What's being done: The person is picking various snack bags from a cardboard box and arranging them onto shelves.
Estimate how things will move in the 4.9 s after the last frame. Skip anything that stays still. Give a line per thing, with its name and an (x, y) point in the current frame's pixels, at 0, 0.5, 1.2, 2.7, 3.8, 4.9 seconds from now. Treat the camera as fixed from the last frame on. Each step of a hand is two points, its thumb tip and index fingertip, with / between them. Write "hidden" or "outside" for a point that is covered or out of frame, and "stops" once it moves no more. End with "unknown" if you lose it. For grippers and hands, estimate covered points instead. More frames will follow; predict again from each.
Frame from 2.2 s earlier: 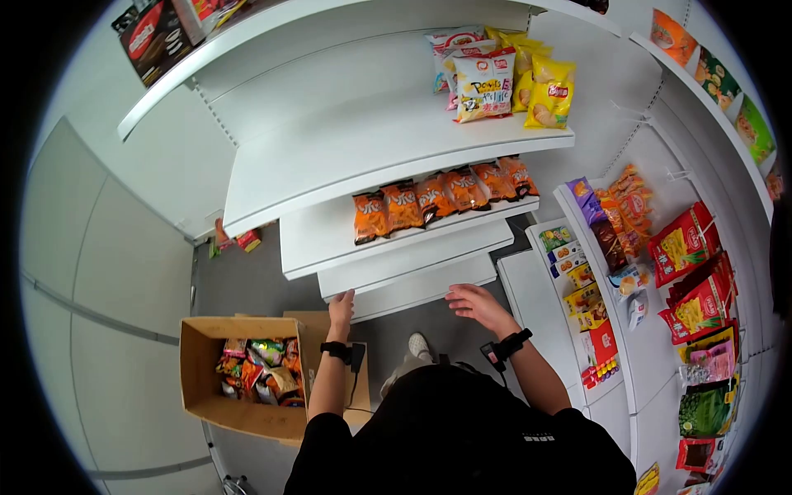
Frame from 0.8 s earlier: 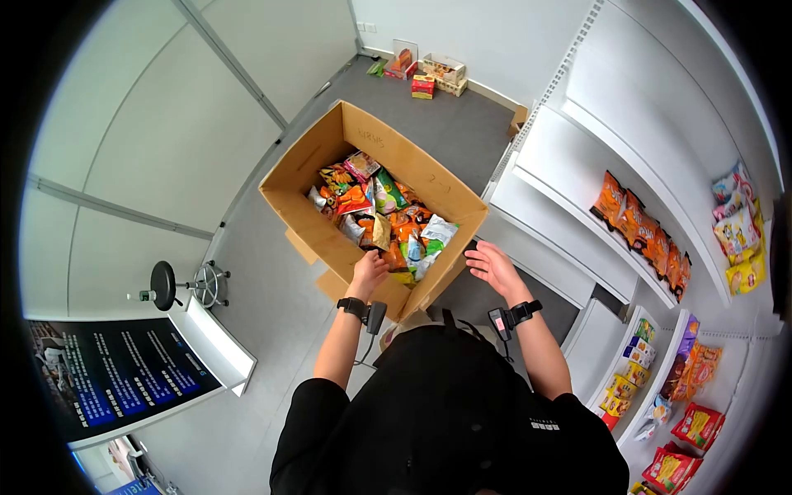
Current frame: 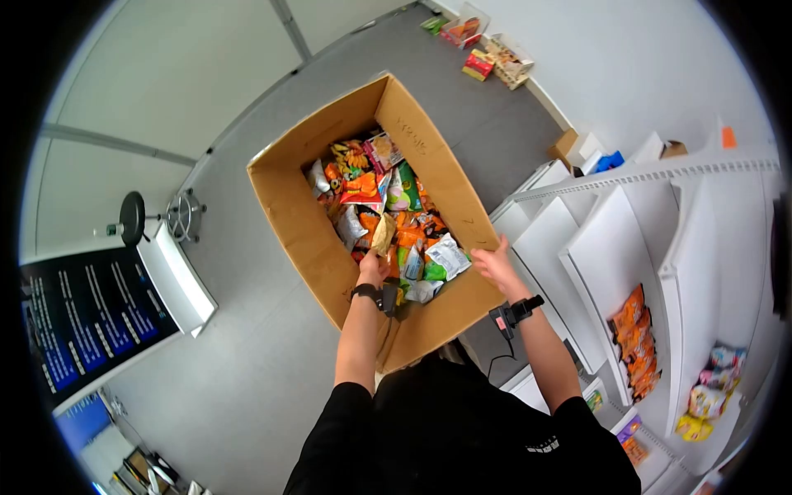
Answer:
orange snack bag: hidden (381, 251) (371, 220) (439, 397) (565, 489) (642, 402)
left hand: (376, 250)/(377, 253) (368, 237)/(370, 239) (367, 229)/(370, 230) (403, 371)/(390, 316) (536, 468)/(557, 469) (624, 378)/(620, 376)
right hand: (474, 253)/(504, 240) (477, 257)/(499, 237) (476, 255)/(497, 236) (489, 359)/(480, 339) (577, 467)/(567, 454) (608, 451)/(596, 439)

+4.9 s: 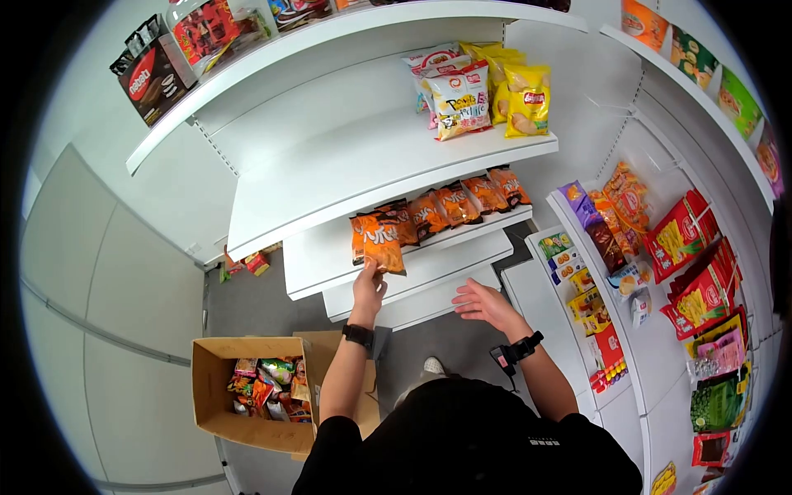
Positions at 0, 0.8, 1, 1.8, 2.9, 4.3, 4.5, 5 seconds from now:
orange snack bag: (382, 243) (373, 233) stops
left hand: (372, 262)/(375, 265) (366, 230)/(368, 231) (366, 232)/(370, 234) (372, 245)/(364, 253) (334, 374)/(338, 374) (265, 444)/(271, 443) (262, 437)/(268, 436) (257, 388)/(260, 389)
right hand: (473, 279)/(459, 293) (483, 249)/(470, 263) (480, 250)/(468, 264) (467, 256)/(455, 271) (465, 306)/(466, 314) (289, 363)/(291, 365) (280, 354)/(284, 353) (258, 334)/(273, 331)

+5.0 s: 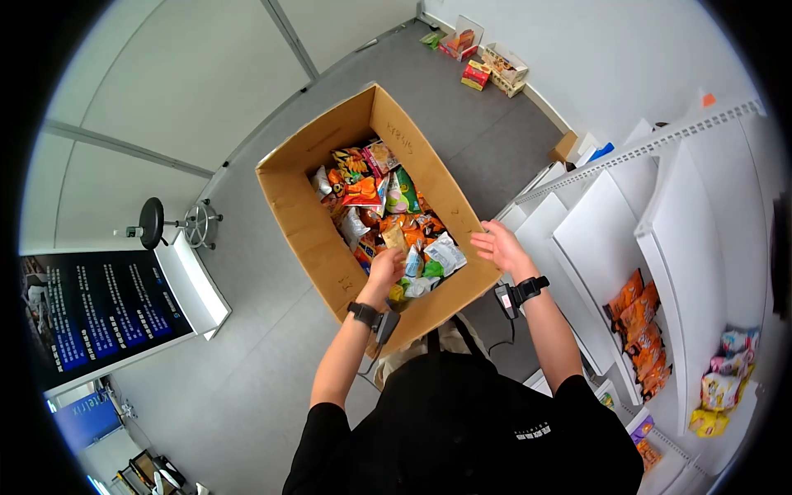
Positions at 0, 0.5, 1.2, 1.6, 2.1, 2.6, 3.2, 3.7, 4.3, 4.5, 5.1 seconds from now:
orange snack bag: (413, 230) (413, 230) (407, 219) (403, 208) (413, 268) (468, 337) (558, 420) (588, 415) (644, 350) (637, 341) (635, 342)
left hand: (399, 247)/(401, 253) (428, 217)/(432, 216) (420, 208)/(420, 215) (408, 225)/(413, 229) (401, 306)/(411, 309) (434, 359)/(440, 351) (567, 410)/(564, 406) (604, 404)/(596, 402) (641, 357)/(636, 341) (647, 346)/(645, 330) (644, 343)/(644, 331)
right hand: (485, 222)/(488, 222) (464, 233)/(478, 223) (463, 231)/(478, 223) (465, 231)/(479, 219) (444, 283)/(439, 277) (479, 374)/(474, 354) (561, 452)/(561, 437) (591, 443)/(591, 431) (647, 367)/(646, 363) (643, 357)/(642, 352) (645, 359)/(641, 354)

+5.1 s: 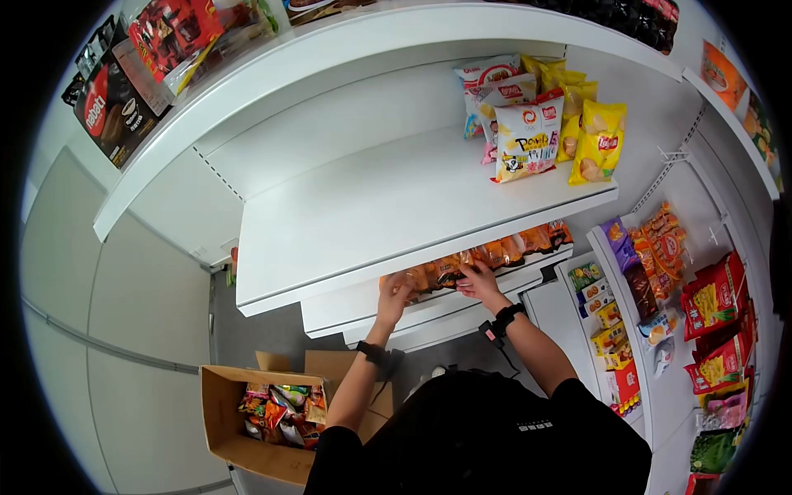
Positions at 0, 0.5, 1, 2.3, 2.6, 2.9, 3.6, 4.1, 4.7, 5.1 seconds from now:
orange snack bag: hidden hidden hidden (320, 430) (320, 430) (320, 430) (323, 430) (320, 426) (324, 423) (294, 417)
left hand: (410, 283)/(408, 274) (389, 322)/(390, 318) (375, 408)/(378, 403) (284, 460)/(290, 456) (289, 440)/(302, 439) (307, 439)/(319, 442) (323, 431)/(331, 430) (321, 431)/(326, 429) (328, 431)/(328, 430) (299, 427)/(299, 425)
right hand: (462, 266)/(468, 263) (478, 286)/(487, 277) (484, 339)/(486, 331) (301, 389)/(307, 388) (290, 385)/(309, 366) (294, 391)/(306, 370) (299, 390)/(308, 378) (291, 391)/(301, 393) (295, 391)/(307, 392) (292, 390)/(303, 374)

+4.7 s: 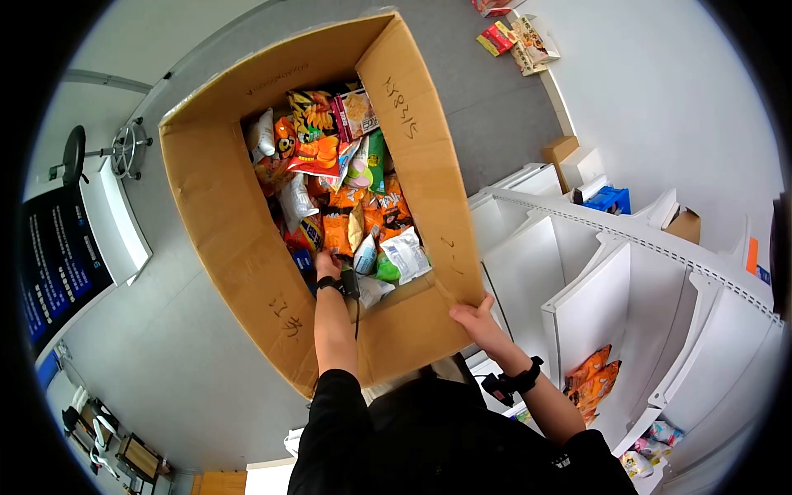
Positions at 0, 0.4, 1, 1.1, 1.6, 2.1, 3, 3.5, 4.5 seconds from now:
orange snack bag: (337, 234) (346, 225) (417, 361) (429, 388) (498, 440) (495, 476) (546, 463) (581, 436) (580, 416)
left hand: (328, 245)/(330, 246) (332, 242)/(336, 242) (382, 401)/(384, 390) (398, 432)/(401, 424) (455, 451)/(457, 440) (506, 477)/(504, 466) (551, 470)/(552, 459) (569, 455)/(569, 441) (572, 443)/(571, 430)
right hand: (456, 310)/(450, 311) (456, 306)/(475, 291) (433, 388)/(431, 340) (443, 398)/(432, 364) (507, 455)/(511, 439) (504, 488)/(498, 479) (534, 480)/(533, 467) (578, 450)/(576, 439) (584, 433)/(572, 418)

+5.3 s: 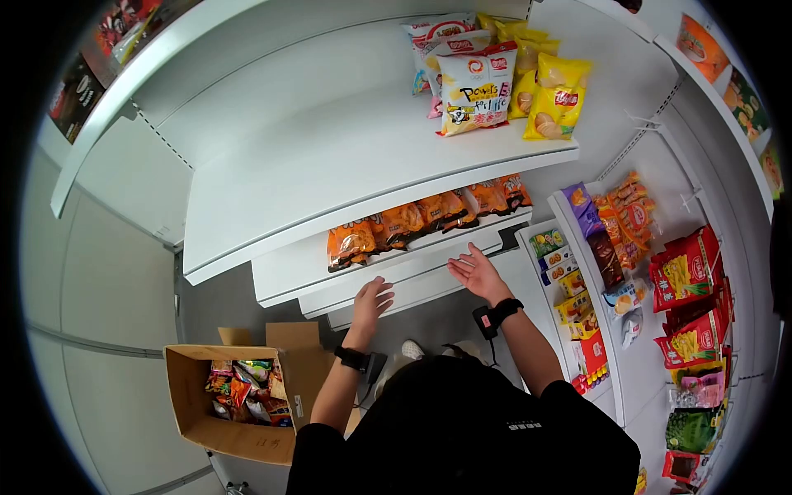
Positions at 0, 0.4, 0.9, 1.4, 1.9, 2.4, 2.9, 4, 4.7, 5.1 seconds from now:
orange snack bag: hidden hidden hidden hidden (281, 366) (281, 366) (281, 366) (283, 368) (263, 375) (235, 386)
left hand: (378, 279)/(384, 281) (383, 313)/(387, 311) (370, 396)/(376, 392) (330, 454)/(337, 446) (281, 475)/(288, 469) (261, 467)/(265, 463) (237, 425)/(242, 421) (288, 365)/(289, 364) (272, 384)/(270, 387) (240, 402)/(241, 405)
right hand: (473, 244)/(461, 256) (489, 265)/(473, 273) (486, 313)/(471, 320) (398, 352)/(394, 356) (305, 394)/(310, 396) (271, 388)/(281, 382) (248, 346)/(264, 345) (255, 350)/(267, 343) (255, 349)/(268, 343) (239, 371)/(254, 361)

